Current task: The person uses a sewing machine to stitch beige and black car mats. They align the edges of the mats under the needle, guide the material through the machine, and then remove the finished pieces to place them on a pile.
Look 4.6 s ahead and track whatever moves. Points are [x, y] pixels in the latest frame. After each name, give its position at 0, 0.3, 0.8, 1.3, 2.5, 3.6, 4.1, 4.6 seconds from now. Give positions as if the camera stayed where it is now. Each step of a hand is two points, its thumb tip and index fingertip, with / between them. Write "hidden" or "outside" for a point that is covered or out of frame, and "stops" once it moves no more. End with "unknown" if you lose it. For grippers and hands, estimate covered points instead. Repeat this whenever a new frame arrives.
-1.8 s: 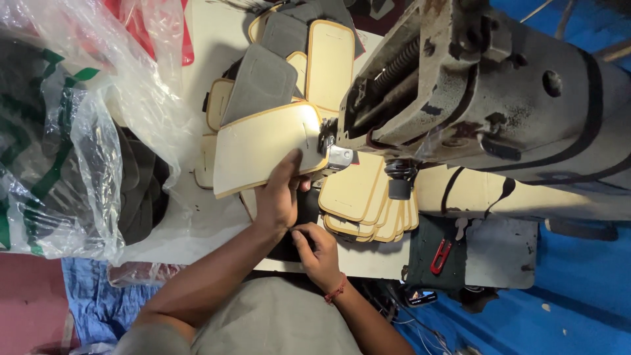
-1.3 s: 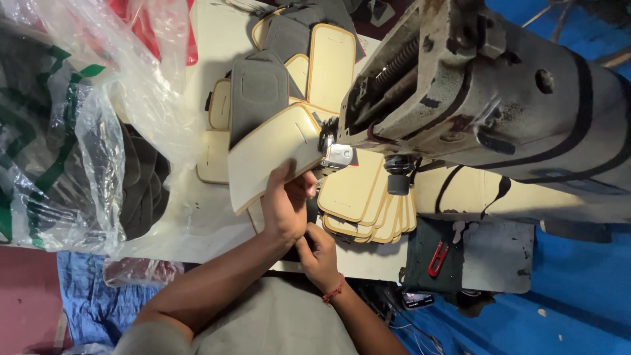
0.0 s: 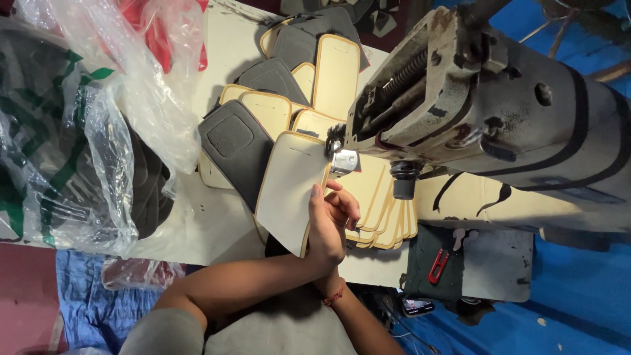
beige and black stitched mat: [292, 189] [295, 179] [295, 183] [298, 189] [301, 189] [300, 160] [304, 142] [304, 120]
left hand: [313, 188]/[338, 188] [354, 242]/[361, 242] [290, 168]/[275, 123] [294, 176]/[281, 138] [306, 210]/[272, 149] [301, 188]/[279, 144] [304, 166]/[287, 128] [305, 145]/[287, 106]
right hand: [304, 236]/[305, 234] [305, 238]/[304, 235] [317, 239]/[309, 225] [318, 245]/[306, 245] [329, 242]/[318, 243] [329, 217]/[317, 221] [330, 196]/[320, 201] [380, 207]/[377, 203]

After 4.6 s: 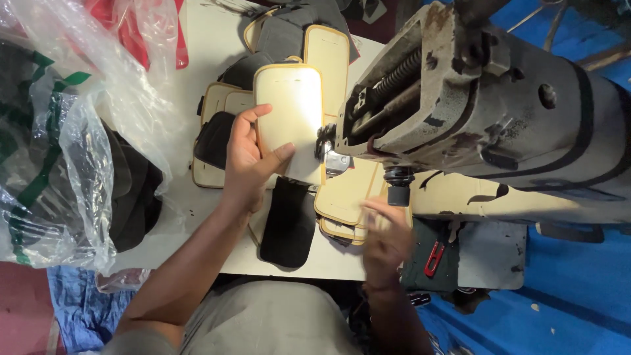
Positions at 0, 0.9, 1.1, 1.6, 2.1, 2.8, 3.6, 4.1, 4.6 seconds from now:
beige and black stitched mat: [290, 120] [276, 100] [264, 120] [245, 155] [294, 92] [286, 119] stops
black mat panel: [289, 224] [289, 224] [289, 224] [289, 224] [289, 224] [290, 229] [313, 233] [304, 230] hidden
beige mat panel: [345, 193] [345, 193] [345, 193] [345, 193] [345, 193] [345, 193] [344, 196] [376, 224] [297, 238]
left hand: [292, 147]/[270, 107] [268, 120]/[260, 82] [255, 116]/[250, 91] [235, 136]/[235, 139] [273, 97]/[271, 82] [286, 226]/[269, 199] [312, 223]/[314, 199] [304, 230]/[312, 212] [279, 215]/[293, 195]
right hand: [373, 208]/[369, 203] [509, 221]/[527, 216] [507, 220]/[517, 218] [507, 221]/[510, 224] [507, 218]/[512, 222] [337, 205]/[367, 194] [341, 200]/[371, 190] [402, 226]/[407, 215] [326, 248]/[329, 235]

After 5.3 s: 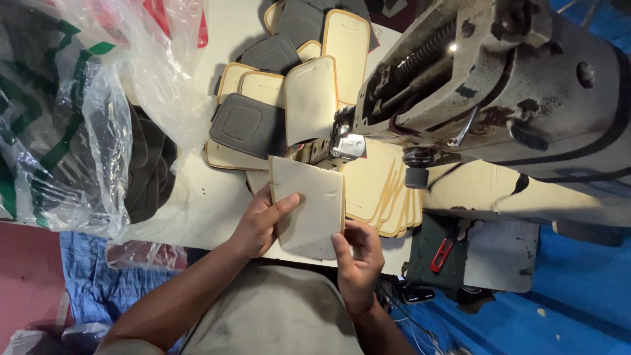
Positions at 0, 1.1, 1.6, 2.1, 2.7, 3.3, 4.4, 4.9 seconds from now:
beige mat panel: [308, 209] [303, 169] [301, 169] [305, 169] [302, 165] [298, 158] [309, 130] [307, 114]
left hand: [292, 197]/[302, 182] [292, 156]/[299, 146] [291, 151]/[298, 139] [293, 148]/[300, 135] [292, 146]/[301, 135] [292, 184]/[299, 169] [302, 160]/[308, 147] [302, 142]/[310, 132]
right hand: [336, 236]/[345, 221] [336, 196]/[327, 201] [376, 203]/[377, 192] [512, 221]/[541, 221] [336, 221]/[332, 210] [325, 219]/[319, 222] [328, 200]/[315, 209] [331, 187]/[316, 196]

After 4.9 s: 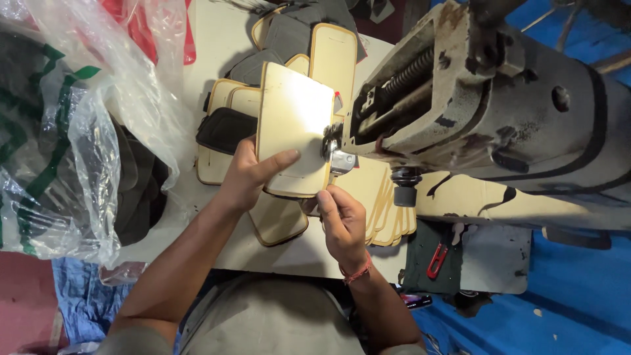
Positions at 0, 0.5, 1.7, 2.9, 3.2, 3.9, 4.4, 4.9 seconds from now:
beige mat panel: [294, 133] [293, 114] [257, 158] [263, 150] [264, 144] [265, 146] [270, 177] [275, 174]
left hand: [292, 155]/[301, 144] [293, 136]/[300, 124] [289, 177]/[288, 166] [293, 158]/[301, 156] [294, 151]/[300, 154] [288, 149]/[300, 152] [296, 181]/[320, 195] [291, 177]/[321, 202]
right hand: [323, 197]/[309, 206] [323, 195]/[308, 202] [301, 238]/[296, 242] [299, 237]/[298, 240] [299, 237]/[298, 238] [301, 240]/[300, 242] [301, 245]/[302, 244] [306, 251]/[298, 238]

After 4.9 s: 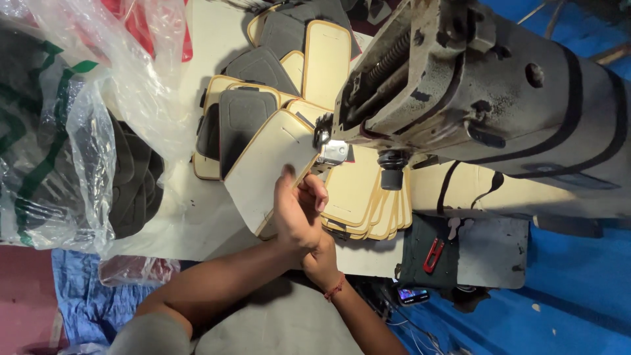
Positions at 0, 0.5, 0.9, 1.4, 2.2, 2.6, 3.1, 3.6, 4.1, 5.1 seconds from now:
beige mat panel: [271, 171] [282, 186] [281, 180] [285, 185] [292, 188] [290, 186] [288, 176] [289, 163] [289, 147] [292, 107]
left hand: [284, 171]/[314, 194] [297, 183]/[324, 181] [338, 279]/[345, 274] [281, 169]/[264, 125] [288, 181]/[300, 165] [287, 189]/[270, 153] [283, 179]/[265, 140] [285, 182]/[258, 130] [283, 162]/[259, 117] [286, 123]/[261, 79]
right hand: [301, 246]/[294, 234] [294, 237]/[295, 228] [296, 240]/[296, 237] [312, 239]/[301, 228] [323, 232]/[304, 233] [321, 231]/[305, 229] [318, 228]/[305, 235] [321, 211]/[308, 216] [319, 195]/[306, 202] [482, 220]/[496, 213]

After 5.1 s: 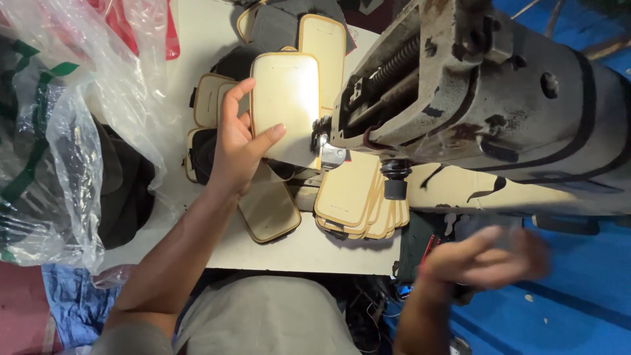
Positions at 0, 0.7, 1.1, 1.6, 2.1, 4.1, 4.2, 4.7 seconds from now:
black mat panel: hidden hidden [294, 230] [291, 226] [286, 213] [278, 188] [277, 188] [275, 178]
beige mat panel: [286, 108] [259, 92] hidden hidden hidden hidden hidden hidden
left hand: [281, 129]/[253, 82] [260, 125]/[253, 96] [268, 231]/[264, 238] [272, 236]/[267, 240] [267, 219]/[263, 225] [278, 168]/[272, 149] [276, 167]/[271, 148] [271, 156]/[270, 131]
right hand: [486, 228]/[499, 219] [522, 218]/[535, 214] [515, 214]/[533, 213] [514, 215]/[538, 214] [448, 229]/[464, 216] unknown

